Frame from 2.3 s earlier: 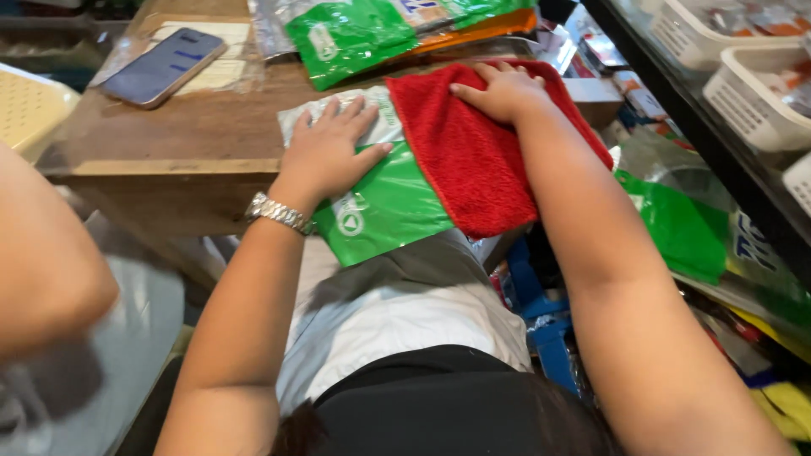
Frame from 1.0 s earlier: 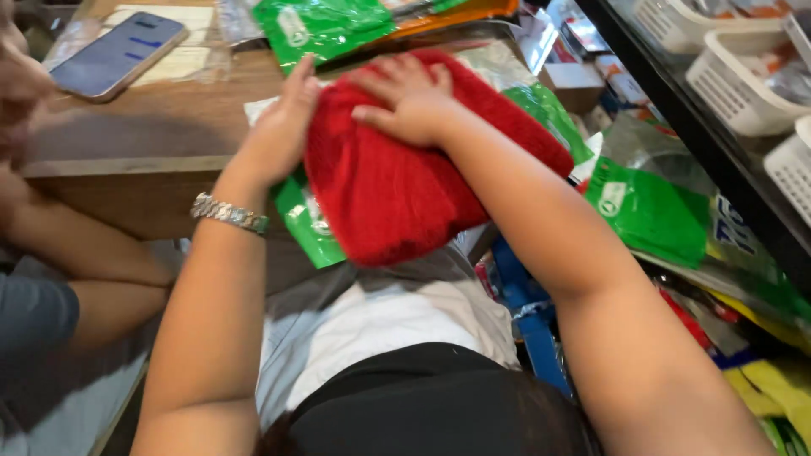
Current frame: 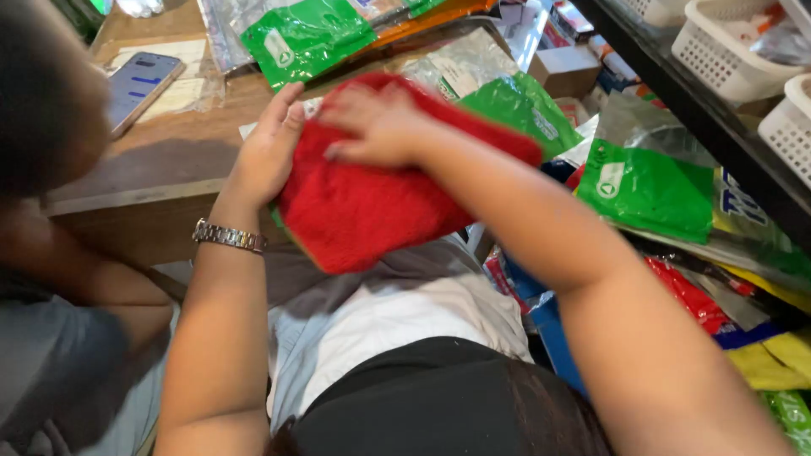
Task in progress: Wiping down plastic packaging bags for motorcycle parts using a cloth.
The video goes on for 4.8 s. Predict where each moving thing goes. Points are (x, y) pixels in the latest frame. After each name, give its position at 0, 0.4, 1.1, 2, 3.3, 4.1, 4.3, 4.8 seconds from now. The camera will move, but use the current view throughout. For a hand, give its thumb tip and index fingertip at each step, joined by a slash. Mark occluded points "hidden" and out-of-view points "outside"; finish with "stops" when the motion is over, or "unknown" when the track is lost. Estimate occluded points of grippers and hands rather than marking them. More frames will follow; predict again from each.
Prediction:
red cloth: (387, 171) (455, 143) (453, 141) (410, 165) (462, 117) (481, 119) stops
left hand: (297, 110)/(300, 89) (318, 156)/(315, 123) (289, 172)/(290, 156) (292, 178)/(291, 163) (314, 182)/(304, 142) (310, 168)/(305, 147) (319, 138)/(307, 114) (364, 152)/(347, 115)
right hand: (336, 156)/(324, 117) (436, 72)/(474, 62) (411, 71)/(467, 78) (371, 94)/(383, 86) (440, 61)/(436, 29) (460, 52)/(474, 42) stops

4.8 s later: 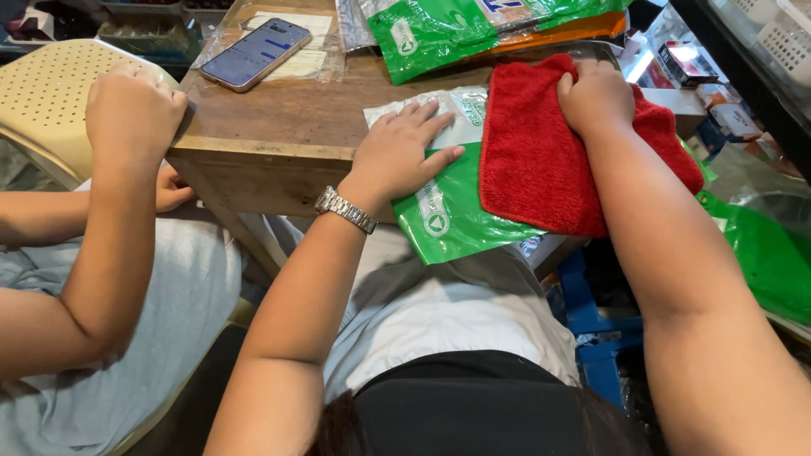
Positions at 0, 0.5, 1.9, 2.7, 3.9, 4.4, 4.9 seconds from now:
red cloth: (573, 146) (574, 147) (498, 172) (552, 154) stops
left hand: (459, 151)/(449, 113) (457, 153)/(447, 115) (455, 141)/(427, 131) (445, 150)/(440, 117) (448, 146)/(442, 118) (488, 150)/(495, 104) (446, 143)/(438, 105)
right hand: (569, 75)/(584, 67) (570, 77)/(583, 68) (448, 102)/(447, 86) (536, 94)/(540, 62) (563, 78)/(591, 91) stops

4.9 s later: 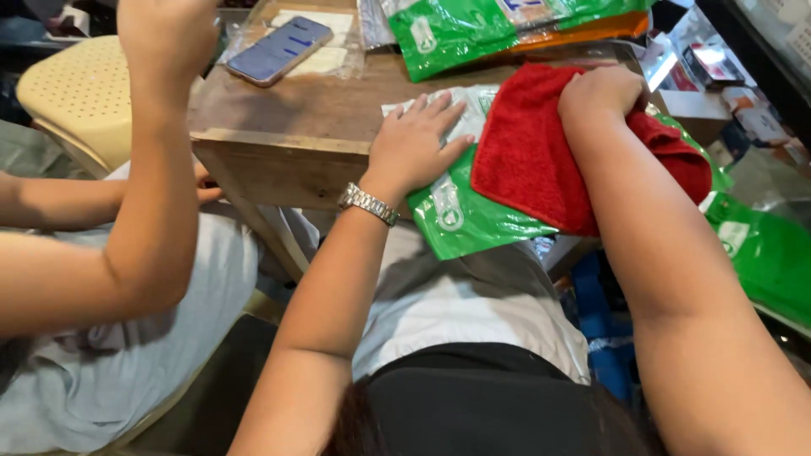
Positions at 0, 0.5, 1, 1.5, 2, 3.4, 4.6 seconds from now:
right hand: (585, 69)/(616, 88) (584, 70)/(612, 85) (581, 69)/(594, 81) (557, 79)/(575, 43) (559, 76)/(574, 57) (565, 76)/(579, 60) (566, 76)/(577, 62)

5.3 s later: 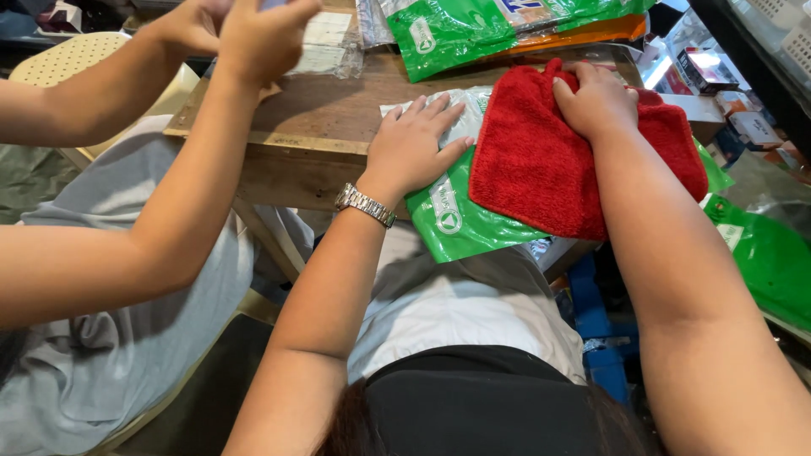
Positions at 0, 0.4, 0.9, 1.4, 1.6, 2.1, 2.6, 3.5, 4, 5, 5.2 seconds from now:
left hand: (466, 142)/(458, 104) (285, 103)/(269, 69) (475, 110)/(478, 73) (479, 134)/(471, 98) (479, 135)/(470, 97) (479, 135)/(471, 96) (479, 134)/(470, 97) (480, 136)/(472, 98) (482, 137)/(471, 99) (477, 137)/(469, 100) (473, 138)/(466, 101)
right hand: (558, 80)/(571, 68) (567, 77)/(580, 66) (568, 76)/(581, 65) (569, 75)/(603, 45) (569, 75)/(597, 68) (572, 76)/(600, 69) (573, 76)/(594, 69) (576, 77)/(603, 72) (577, 75)/(605, 62) (578, 80)/(601, 79) (576, 79)/(594, 80)

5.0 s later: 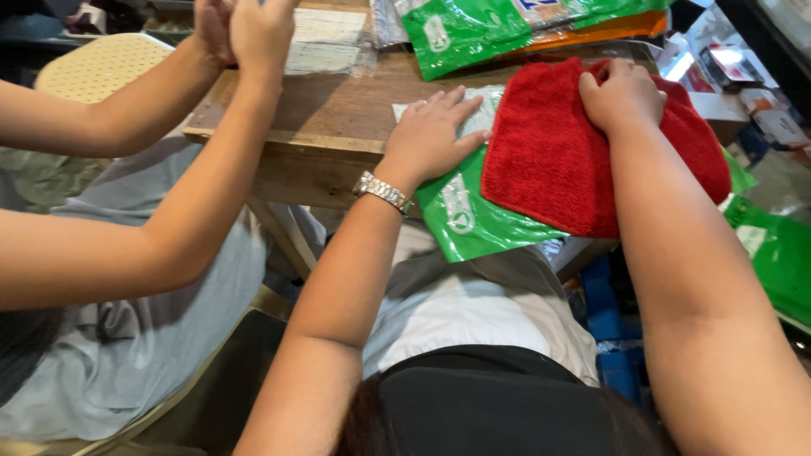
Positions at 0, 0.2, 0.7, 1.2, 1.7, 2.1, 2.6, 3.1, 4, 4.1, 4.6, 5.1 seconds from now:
red cloth: (593, 148) (590, 148) (569, 155) (492, 189) (602, 157) (587, 155) (488, 168) (497, 161) stops
left hand: (484, 133)/(476, 96) (480, 134)/(473, 97) (435, 152)/(423, 145) (419, 161)/(404, 150) (411, 149)/(412, 141) (412, 150)/(412, 137) (411, 150)/(406, 137) stops
right hand: (588, 74)/(613, 73) (586, 74)/(606, 74) (577, 79)/(599, 75) (421, 141)/(424, 120) (591, 95)/(604, 65) (551, 85)/(577, 58) (411, 120)/(417, 85) (423, 98)/(434, 88) (430, 103)/(434, 94) stops

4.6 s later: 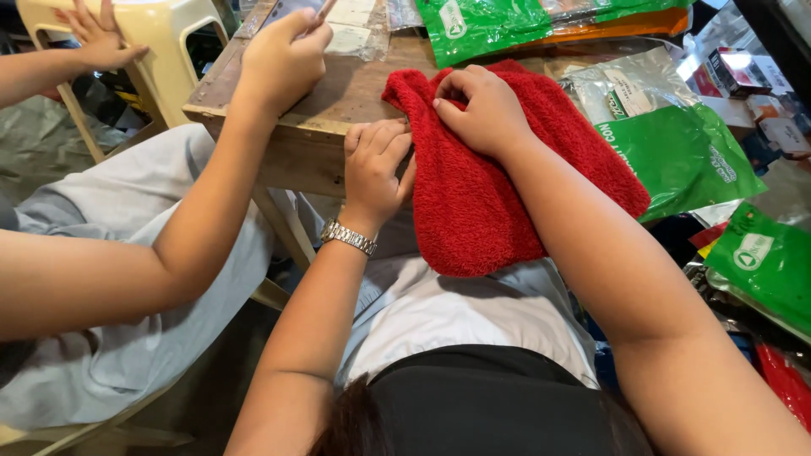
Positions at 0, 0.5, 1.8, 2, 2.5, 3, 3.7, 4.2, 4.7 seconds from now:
red cloth: (507, 167) (506, 166) (549, 161) (509, 174) (604, 153) (607, 156) (613, 148) (600, 153) (519, 159)
right hand: (441, 104)/(445, 96) (438, 109)/(442, 101) (503, 93)/(508, 73) (436, 127)/(432, 108) (565, 100)/(560, 80) (572, 94)/(572, 78) (587, 93)/(584, 74) (561, 91)/(559, 79) (474, 102)/(472, 91)

